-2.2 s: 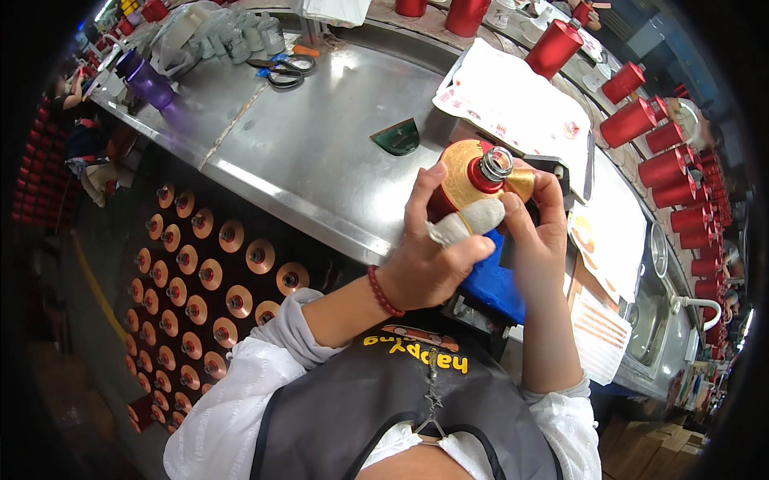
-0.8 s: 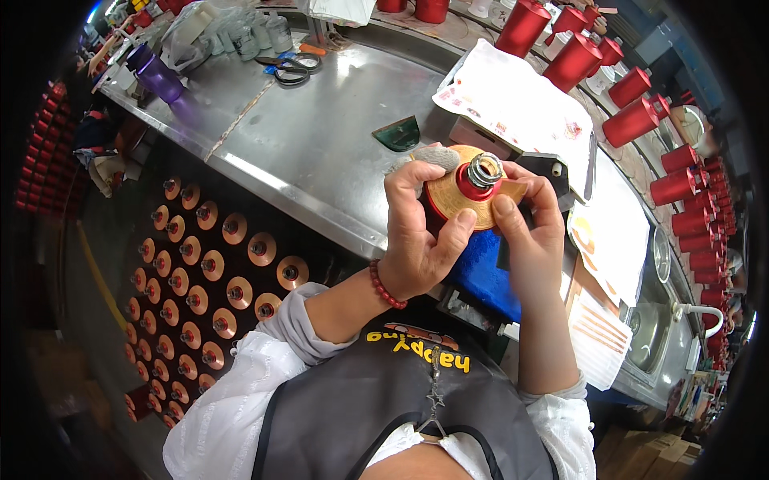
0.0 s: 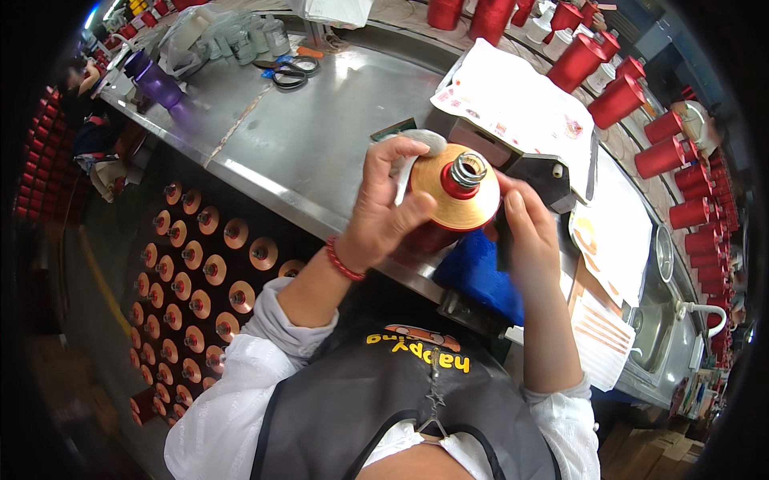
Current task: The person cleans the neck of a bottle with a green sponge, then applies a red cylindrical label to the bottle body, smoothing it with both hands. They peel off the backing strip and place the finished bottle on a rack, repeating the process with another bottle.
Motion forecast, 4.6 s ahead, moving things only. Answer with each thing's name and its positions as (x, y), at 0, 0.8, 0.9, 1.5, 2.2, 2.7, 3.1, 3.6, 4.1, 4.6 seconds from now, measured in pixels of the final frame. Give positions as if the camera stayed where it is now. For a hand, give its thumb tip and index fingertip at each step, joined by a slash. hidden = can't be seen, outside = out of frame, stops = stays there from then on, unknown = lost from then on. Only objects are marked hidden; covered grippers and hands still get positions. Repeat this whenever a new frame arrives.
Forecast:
left hand: (431, 201)/(423, 144) (444, 218)/(431, 159) (444, 219)/(430, 159) (442, 222)/(431, 158) (440, 215)/(431, 155) (422, 190)/(426, 139) (439, 257)/(448, 257) (441, 254)/(457, 255) (445, 226)/(433, 154) (454, 242)/(435, 160)
right hand: (506, 193)/(484, 178) (481, 208)/(484, 171) (482, 206)/(484, 170) (481, 208)/(481, 167) (472, 214)/(485, 163) (458, 222)/(477, 170) (457, 245)/(478, 170) (460, 254)/(480, 166) (500, 239)/(489, 178) (496, 246)/(487, 182)

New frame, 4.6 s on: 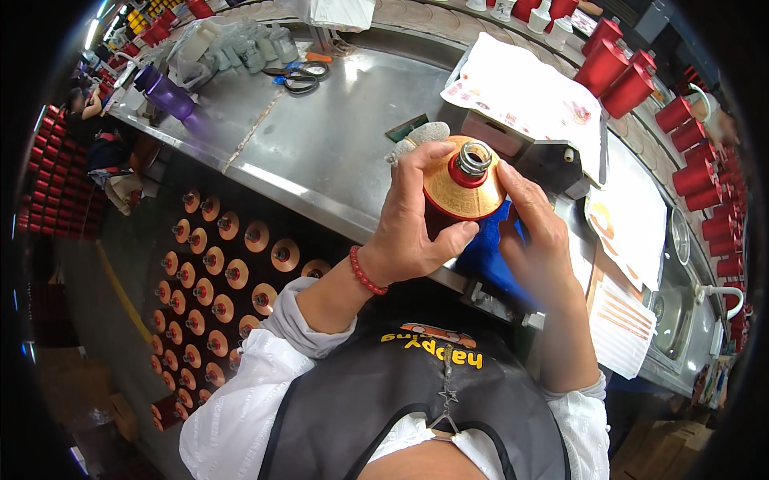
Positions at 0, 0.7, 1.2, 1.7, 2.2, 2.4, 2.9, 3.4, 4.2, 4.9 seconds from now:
green scraper: (513, 218) (539, 223) (558, 227) (694, 229) (657, 387) (610, 407) (558, 385) (485, 213) (533, 166) (508, 127)
gold ring decal: (464, 182) (462, 174) (480, 181) (479, 193) (479, 193) (479, 193) (479, 193) (468, 184) (466, 179) (467, 171)
left hand: (471, 226)/(446, 148) (454, 203)/(443, 151) (475, 249)/(494, 244) (602, 390)/(617, 331) (618, 360)/(630, 337) (503, 388)/(512, 382) (436, 359)/(443, 350) (476, 244)/(440, 133) (454, 224)/(443, 131) (453, 197)/(465, 137)
right hand: (512, 229)/(498, 166) (507, 233)/(473, 202) (543, 221)/(552, 177) (706, 220)/(712, 202) (676, 385)/(679, 377) (630, 399)/(626, 394) (569, 377)/(565, 375) (502, 239)/(492, 222) (529, 147)/(528, 140) (494, 114)/(497, 101)

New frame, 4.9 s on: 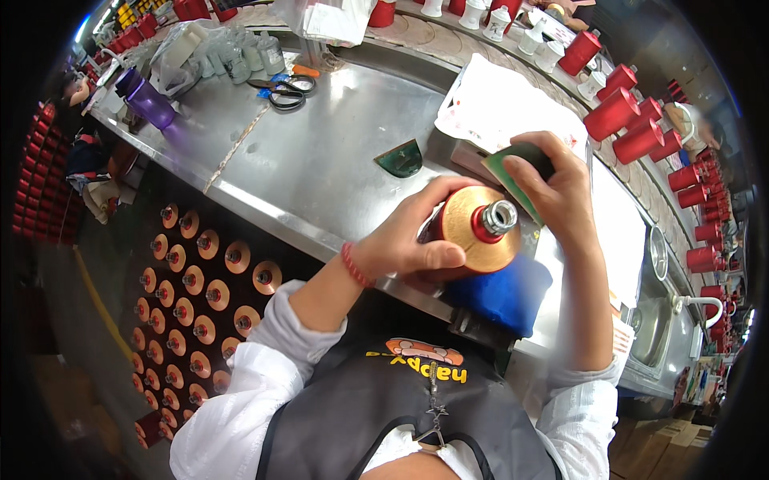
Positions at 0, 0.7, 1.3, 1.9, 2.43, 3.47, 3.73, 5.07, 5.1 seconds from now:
green scraper: (519, 178) (481, 168) (478, 174) (489, 158) (500, 181) hidden hidden (517, 208) (515, 210)
left hand: (466, 262)/(473, 183) (465, 259)/(477, 181) (470, 264)/(478, 192) (478, 266)/(469, 191) (472, 258)/(478, 188) (476, 285)/(474, 256) (460, 294)/(451, 260) (479, 281)/(458, 177) (478, 281)/(459, 178)
right hand: (506, 163)/(510, 147) (466, 168)/(464, 146) (463, 175)/(459, 154) (470, 153)/(474, 133) (497, 162)/(499, 150) (473, 285)/(514, 203) (466, 288)/(515, 203) (516, 193)/(509, 175) (514, 194)/(507, 176)

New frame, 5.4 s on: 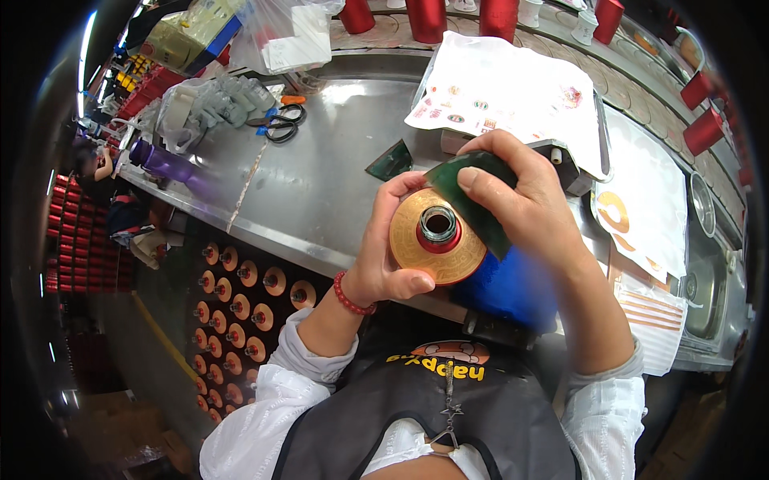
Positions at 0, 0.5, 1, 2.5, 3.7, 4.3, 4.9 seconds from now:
red bottle: (437, 240) (439, 240) (440, 234) (449, 222) (451, 233) (515, 257) (530, 239)
green scraper: (473, 194) (443, 168) (486, 157) (504, 239) (412, 131) (600, 269) hidden
gold ring decal: (437, 240) (440, 240) (441, 234) (447, 216) (447, 229) hidden hidden
left hand: (432, 283)/(422, 171) (430, 281)/(436, 177) (427, 282)/(438, 177) (478, 264)/(397, 200) (423, 288)/(437, 182) (528, 196)/(545, 219) (536, 218)/(522, 182)
right hand: (466, 179)/(465, 160) (427, 170)/(412, 148) (468, 150)/(466, 132) (493, 232)/(504, 224) (394, 128)/(401, 114) (597, 269)/(588, 236) (644, 240)/(637, 230)

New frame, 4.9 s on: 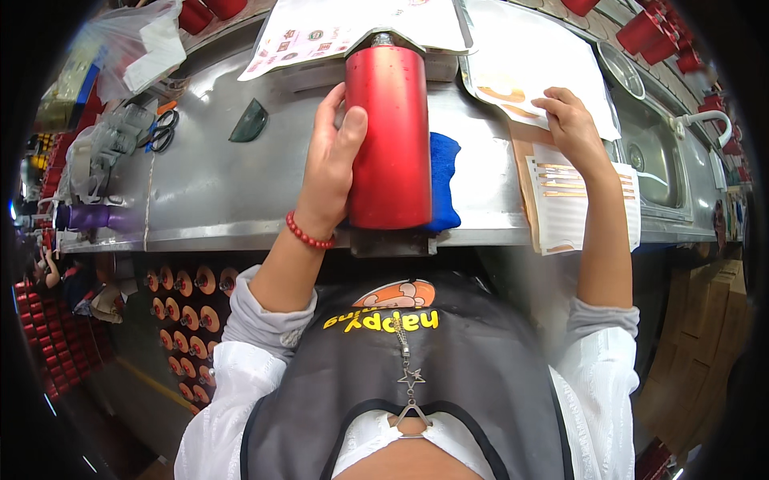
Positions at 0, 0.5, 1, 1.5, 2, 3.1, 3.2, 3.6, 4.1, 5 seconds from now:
green scraper: hidden hidden hidden hidden hidden (560, 2) (573, 2) (577, 36) (565, 110) hidden
printed label decal: outside outside outside outside outside outside outside (516, 21) (485, 36) (481, 83)
left hand: (359, 108)/(361, 86) (349, 162)/(346, 115) (305, 101)/(307, 77) outside outside (388, 10)/(400, 25) outside outside outside (490, 47)/(483, 37)
right hand: (551, 110)/(539, 102) (461, 5)/outside outside outside outside outside outside (522, 9)/(518, 0) (513, 91)/(522, 84) (548, 64)/(530, 40)

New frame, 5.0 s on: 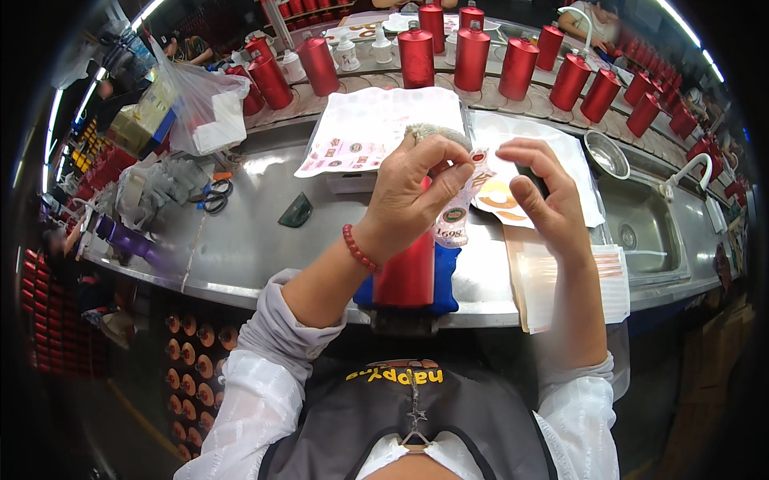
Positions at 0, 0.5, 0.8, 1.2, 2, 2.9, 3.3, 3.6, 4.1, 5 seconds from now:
red bottle: (406, 258) (406, 258) (406, 258) (409, 245) (408, 240) stops
green scraper: hidden hidden hidden hidden (454, 197) (444, 201) (443, 202) (443, 204) (444, 202) (448, 236)
printed label decal: (460, 202) (495, 153) (533, 168) (548, 181) (415, 243) stops
left hand: (470, 174)/(466, 166) (478, 193)/(469, 194) (447, 221)/(446, 214) (412, 322)/(375, 245) (409, 305)/(378, 238) (412, 257)/(403, 200) (414, 252)/(402, 193) (414, 252)/(400, 189) (410, 245)/(404, 188) (403, 292)/(399, 202)
right hand: (507, 180)/(502, 160) (514, 122)/(526, 123) (533, 132)/(541, 132) (552, 156)/(556, 155) (419, 202)/(430, 194) (416, 222)/(413, 188) (414, 229)/(413, 191) (415, 231)/(413, 191) (416, 224)/(416, 188) (418, 285)/(421, 207)

